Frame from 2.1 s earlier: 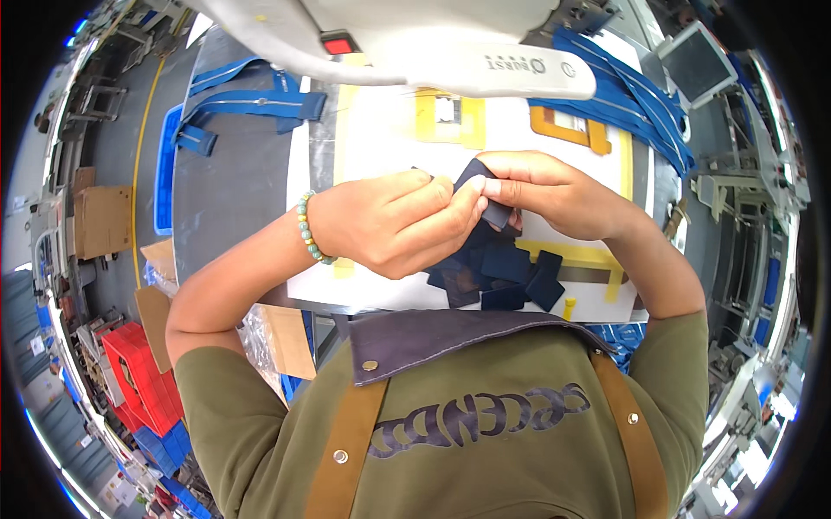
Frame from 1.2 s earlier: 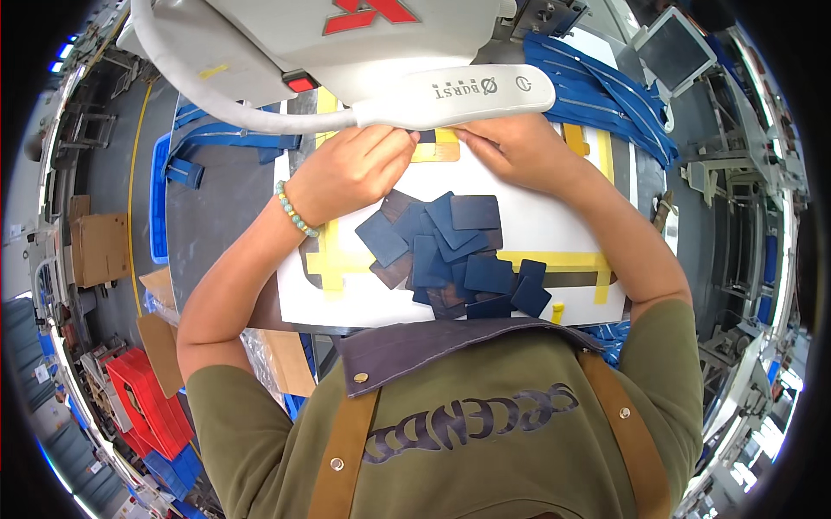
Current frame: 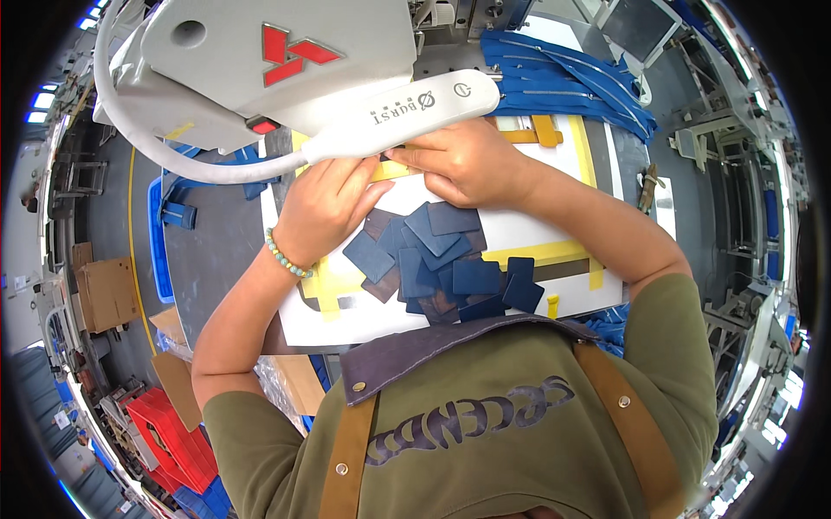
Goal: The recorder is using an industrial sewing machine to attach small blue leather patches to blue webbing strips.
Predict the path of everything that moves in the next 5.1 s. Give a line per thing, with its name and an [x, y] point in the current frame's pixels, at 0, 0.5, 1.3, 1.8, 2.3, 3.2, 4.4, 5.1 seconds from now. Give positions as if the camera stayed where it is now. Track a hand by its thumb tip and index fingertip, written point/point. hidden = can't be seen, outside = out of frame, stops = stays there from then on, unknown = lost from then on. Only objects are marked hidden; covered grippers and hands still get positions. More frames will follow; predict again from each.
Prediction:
blue zipper strip: hidden hidden [539, 44] [426, 141] [440, 141] [423, 144] [476, 134] hidden
left hand: [381, 189]/[374, 160] [377, 187]/[378, 158] [373, 186]/[376, 157] [376, 180]/[379, 164] [387, 187]/[393, 156] [383, 184]/[385, 149] [392, 186]/[392, 149] [388, 186]/[390, 156]
right hand: [426, 168]/[402, 154] [419, 177]/[403, 162] [549, 49]/[546, 44] [461, 149]/[454, 142] [470, 146]/[469, 129] [456, 149]/[439, 133] [529, 94]/[504, 77] [442, 158]/[417, 154]

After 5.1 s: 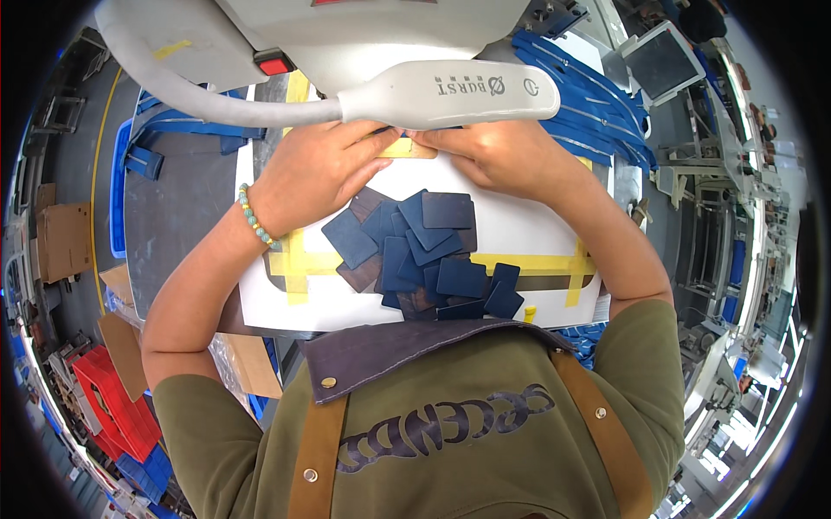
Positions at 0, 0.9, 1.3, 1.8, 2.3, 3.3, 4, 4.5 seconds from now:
blue zipper strip: hidden [438, 131] [436, 133] [480, 132] [481, 127] [471, 123] [468, 122] [396, 123]
right hand: [447, 147]/[422, 137] [466, 135]/[447, 123] [478, 133]/[451, 123] [473, 52]/[442, 25] [484, 47]/[457, 27] [484, 142]/[450, 128] [490, 146]/[456, 126] [450, 154]/[405, 132]

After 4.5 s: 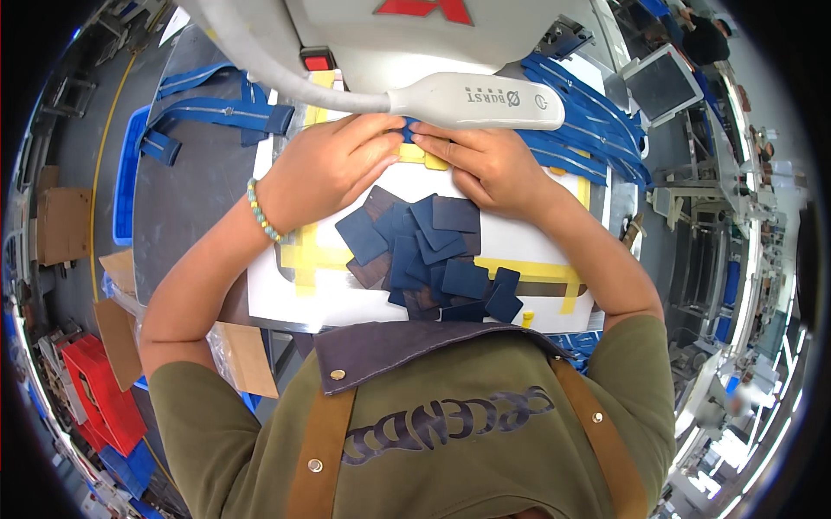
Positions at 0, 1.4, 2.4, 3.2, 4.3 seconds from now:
blue zipper strip: [410, 131] [461, 142] [458, 138] stops
left hand: [386, 169]/[392, 146] [384, 179]/[404, 141] [376, 166]/[395, 143] [367, 165]/[398, 148] [377, 165]/[396, 149]
right hand: [459, 163]/[418, 140] [459, 165]/[428, 148] [461, 162]/[432, 146] [468, 169]/[438, 145] [477, 177]/[442, 147]

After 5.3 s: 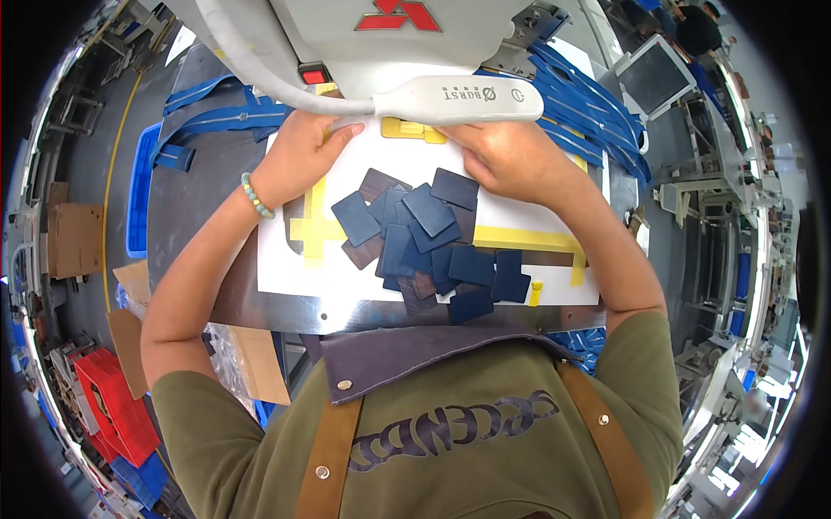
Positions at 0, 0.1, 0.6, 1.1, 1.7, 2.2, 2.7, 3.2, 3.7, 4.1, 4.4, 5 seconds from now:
small dark blue leather patch: hidden hidden [410, 129] [439, 186] [418, 154] [403, 154] [307, 161] [242, 173] stops
blue zipper strip: hidden hidden hidden [447, 211] [505, 164] [486, 196] [206, 233] [200, 150] [211, 151] stops
small dark blue leather patch: hidden hidden [451, 209] [451, 209] [451, 209] [451, 209] [451, 209] [451, 209] [434, 206] [426, 186] [371, 137] [409, 131]
left hand: [356, 132]/[362, 118] [355, 130]/[357, 111] [360, 145]/[356, 129] [393, 189]/[412, 132] [413, 141]/[421, 156] [368, 166]/[364, 145] [208, 133]/[223, 124] [174, 126]/[176, 112] [376, 244]/[388, 209] [398, 217]/[421, 199] [348, 164]/[376, 145] [383, 155]/[397, 141]
right hand: [472, 154]/[446, 127] [478, 150]/[455, 124] [473, 130]/[459, 120] [483, 226]/[475, 215] [472, 143]/[478, 167] [589, 240]/[502, 193] [570, 464]/[507, 483] [577, 421]/[542, 447] [455, 222]/[439, 206] [446, 183]/[438, 193] [443, 172]/[450, 163] [458, 153]/[429, 140]

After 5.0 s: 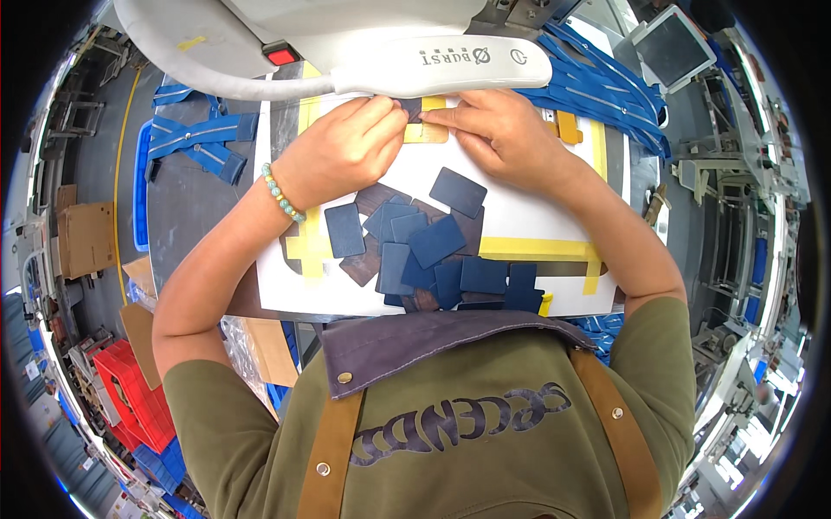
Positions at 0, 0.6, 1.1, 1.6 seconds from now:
left hand: [380, 139]/[394, 123] [379, 138]/[399, 121] [362, 137]/[381, 115] [373, 133]/[390, 117]
right hand: [463, 133]/[429, 120] [450, 141]/[429, 126] [449, 146]/[415, 119] [442, 149]/[412, 121]

